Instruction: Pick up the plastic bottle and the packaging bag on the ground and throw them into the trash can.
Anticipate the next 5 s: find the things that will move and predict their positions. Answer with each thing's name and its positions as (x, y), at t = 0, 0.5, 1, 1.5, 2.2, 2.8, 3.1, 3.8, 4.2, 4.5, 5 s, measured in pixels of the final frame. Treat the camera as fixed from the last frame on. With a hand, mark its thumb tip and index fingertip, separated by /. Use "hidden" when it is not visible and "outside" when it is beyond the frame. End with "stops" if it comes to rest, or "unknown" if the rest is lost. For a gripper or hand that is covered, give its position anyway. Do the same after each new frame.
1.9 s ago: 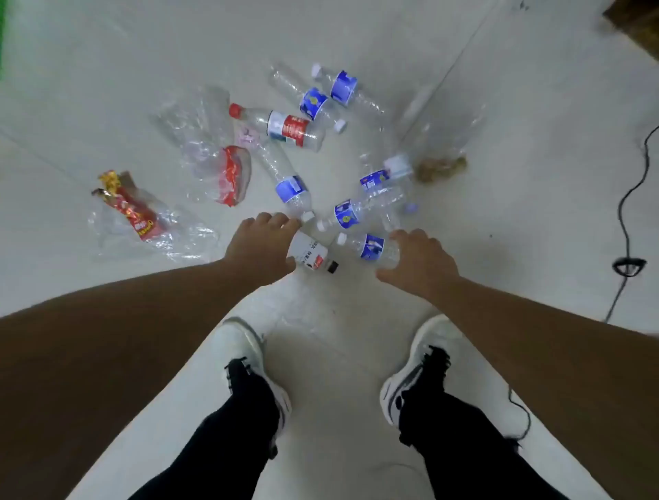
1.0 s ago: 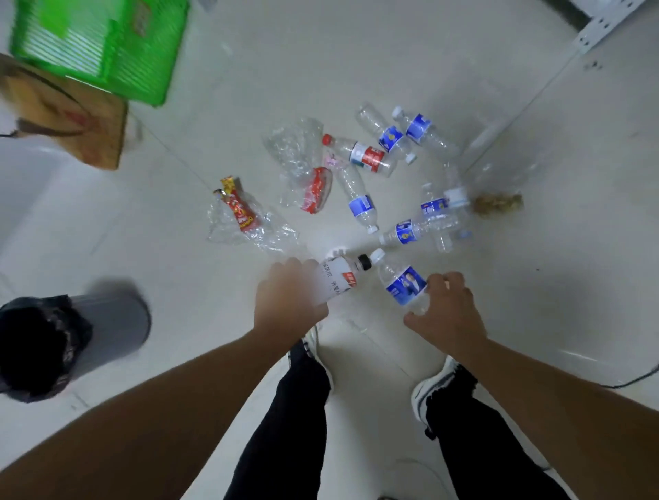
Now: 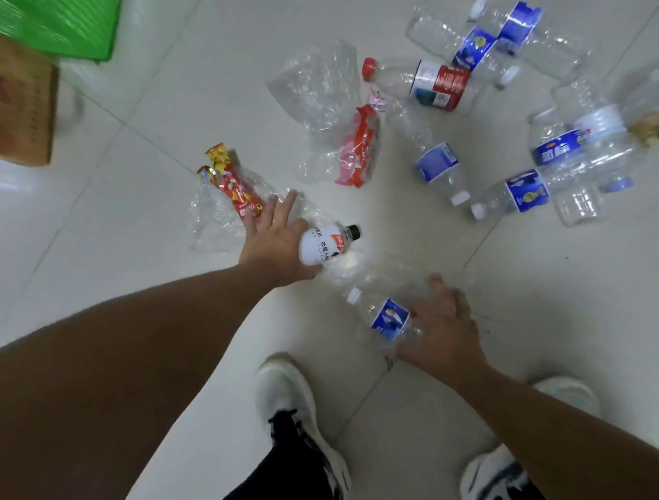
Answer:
white-label bottle with black cap: (319, 245) (290, 295) hidden hidden outside outside outside hidden hidden hidden hidden
clear bottle with blue label: (390, 320) (425, 328) hidden hidden outside outside outside hidden hidden hidden hidden
clear plastic bag: (407, 289) (439, 285) (448, 246) outside outside outside outside outside outside outside hidden
left hand: (318, 273)/(307, 228) (288, 330)/(273, 283) outside outside outside outside outside outside outside unknown
right hand: (398, 346)/(407, 313) (432, 372)/(459, 332) outside outside outside outside outside outside unknown

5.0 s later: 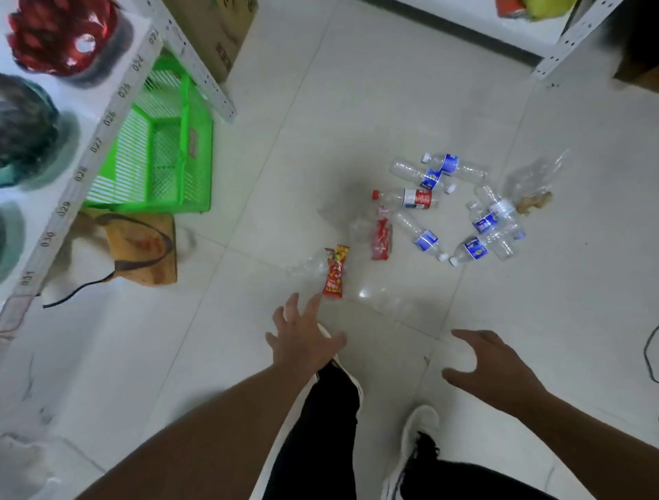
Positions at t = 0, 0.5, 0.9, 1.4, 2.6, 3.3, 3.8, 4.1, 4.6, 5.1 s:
red and yellow snack wrapper: (336, 271) (336, 271) (333, 269) (353, 243) (358, 228) (333, 200) (290, 283) (210, 392) outside outside
clear bottle with blue label: (421, 236) (421, 236) (417, 241) (448, 268) (380, 293) (444, 228) (424, 241) (325, 310) outside (172, 496)
crumpled clear plastic bag: (348, 209) (348, 209) (348, 209) (348, 209) (342, 241) (317, 224) (290, 305) (241, 391) outside outside
left hand: (347, 334)/(320, 291) (356, 281)/(325, 251) (332, 282)/(330, 265) (354, 264)/(346, 239) (351, 233)/(349, 224) (321, 225)/(319, 208) (290, 306)/(276, 291) (226, 409)/(208, 394) outside outside
right hand: (439, 375)/(449, 333) (401, 260)/(414, 231) (410, 254)/(423, 236) (445, 281)/(460, 268) (371, 302)/(387, 298) (440, 255)/(466, 239) (431, 290)/(451, 257) (329, 360)/(342, 316) outside outside/(167, 471)

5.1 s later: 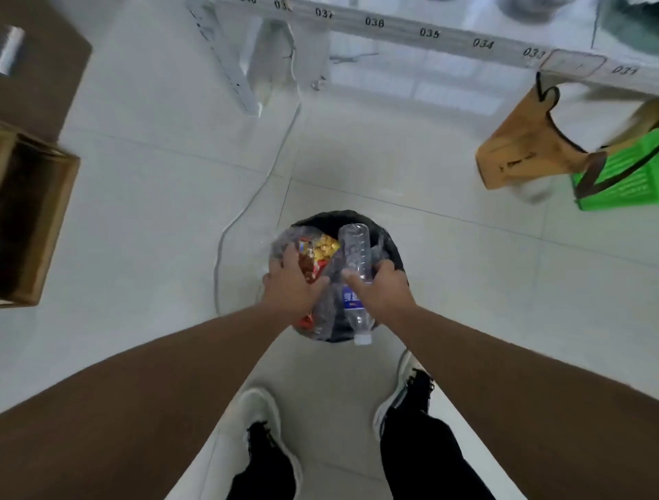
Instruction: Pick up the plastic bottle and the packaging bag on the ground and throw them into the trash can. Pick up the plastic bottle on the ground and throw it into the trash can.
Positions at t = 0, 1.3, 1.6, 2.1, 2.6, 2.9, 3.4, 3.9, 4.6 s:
red and yellow snack wrapper: (314, 266) (331, 255) stops
left hand: (328, 273)/(289, 246) (489, 488)/(482, 382) outside outside outside outside outside outside outside
right hand: (345, 267)/(376, 267) outside outside outside outside outside outside outside outside

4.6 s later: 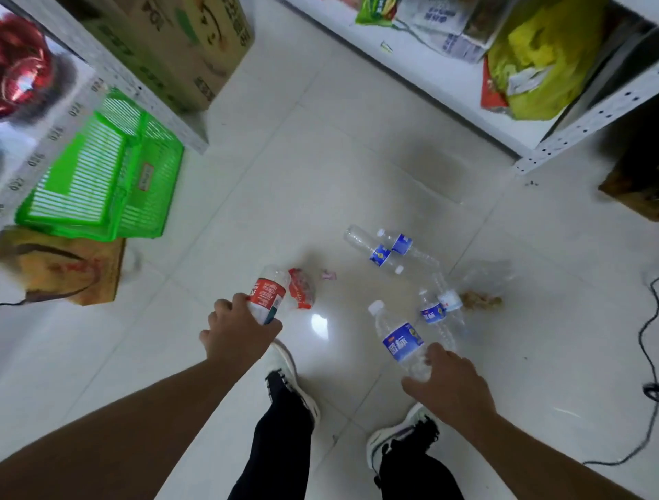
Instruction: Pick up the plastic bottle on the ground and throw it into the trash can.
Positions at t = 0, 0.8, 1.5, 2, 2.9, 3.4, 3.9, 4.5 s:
red-label bottle with red cap: (266, 297) (315, 298) (238, 332) (170, 461) outside outside outside outside
clear bottle with blue label: (405, 343) (353, 272) (337, 269) (276, 307) outside outside outside outside
red and clear wrapper: (300, 288) (296, 282) (204, 322) (99, 490) outside outside outside outside
left hand: (276, 324)/(249, 305) (319, 314)/(312, 286) (246, 353)/(221, 330) (186, 490)/(147, 473) outside outside outside outside
right hand: (401, 380)/(423, 363) (356, 293)/(365, 280) (341, 299)/(356, 285) (298, 347)/(308, 323) outside outside outside outside

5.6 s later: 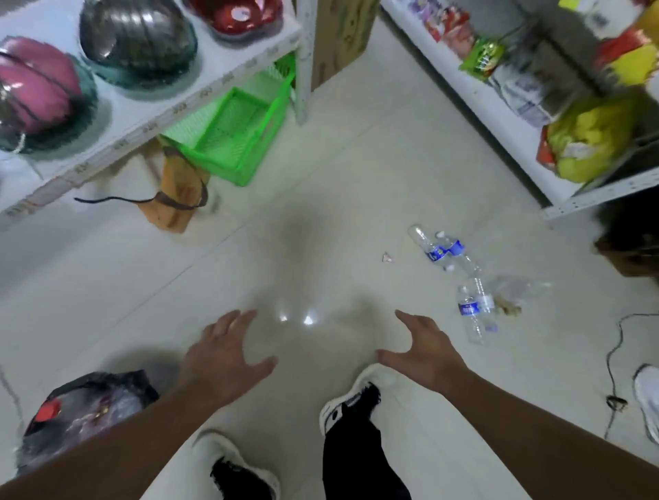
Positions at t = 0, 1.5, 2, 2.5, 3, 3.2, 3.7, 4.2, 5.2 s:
clear bottle with blue label: (431, 248) (431, 248) (430, 253) (460, 250) (539, 238) (515, 240) (447, 236) (463, 251) (399, 268)
clear bottle with blue label: (470, 311) (470, 311) (464, 312) (509, 321) (595, 311) (574, 302) (497, 294) (577, 294) (454, 230)
clear bag with brown scraps: (512, 296) (512, 296) (512, 296) (512, 296) (512, 296) (512, 296) (504, 303) (586, 308) (466, 245)
left hand: (281, 354)/(255, 303) (499, 248)/(502, 216) (438, 262)/(443, 249) (469, 259)/(473, 245) (558, 251)/(553, 233) (532, 250)/(525, 233) (460, 249)/(455, 234) (484, 266)/(473, 248) (405, 276)/(405, 257)
right hand: (373, 350)/(394, 307) (521, 293)/(535, 301) (458, 307)/(474, 309) (504, 315)/(517, 319) (594, 304)/(609, 308) (570, 295)/(586, 295) (491, 297)/(506, 289) (576, 297)/(590, 290) (452, 239)/(461, 227)

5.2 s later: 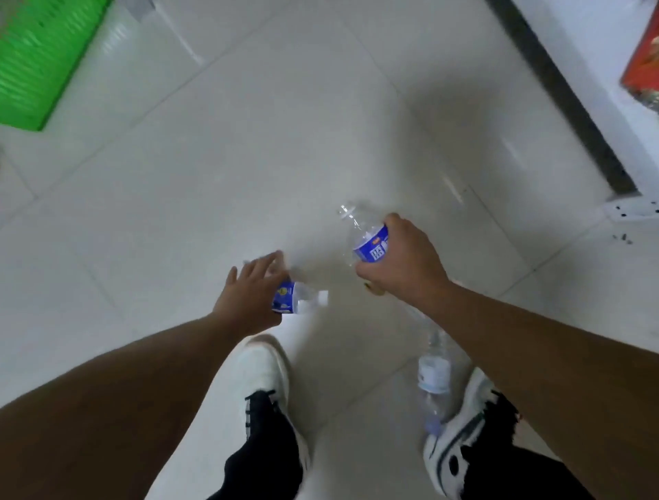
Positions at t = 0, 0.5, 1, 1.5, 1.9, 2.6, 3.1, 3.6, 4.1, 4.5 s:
clear bottle with blue label: (282, 297) (236, 326) hidden hidden hidden hidden hidden outside outside outside
clear bottle with blue label: (374, 244) (409, 278) hidden hidden hidden hidden hidden outside outside outside
clear bag with brown scraps: (379, 287) (399, 310) hidden hidden hidden hidden hidden outside outside outside
small pink wrapper: (278, 263) hidden hidden hidden hidden hidden hidden hidden outside hidden
left hand: (276, 320)/(289, 281) (242, 361)/(227, 319) outside unknown
right hand: (355, 268)/(383, 242) (389, 312)/(413, 271) unknown

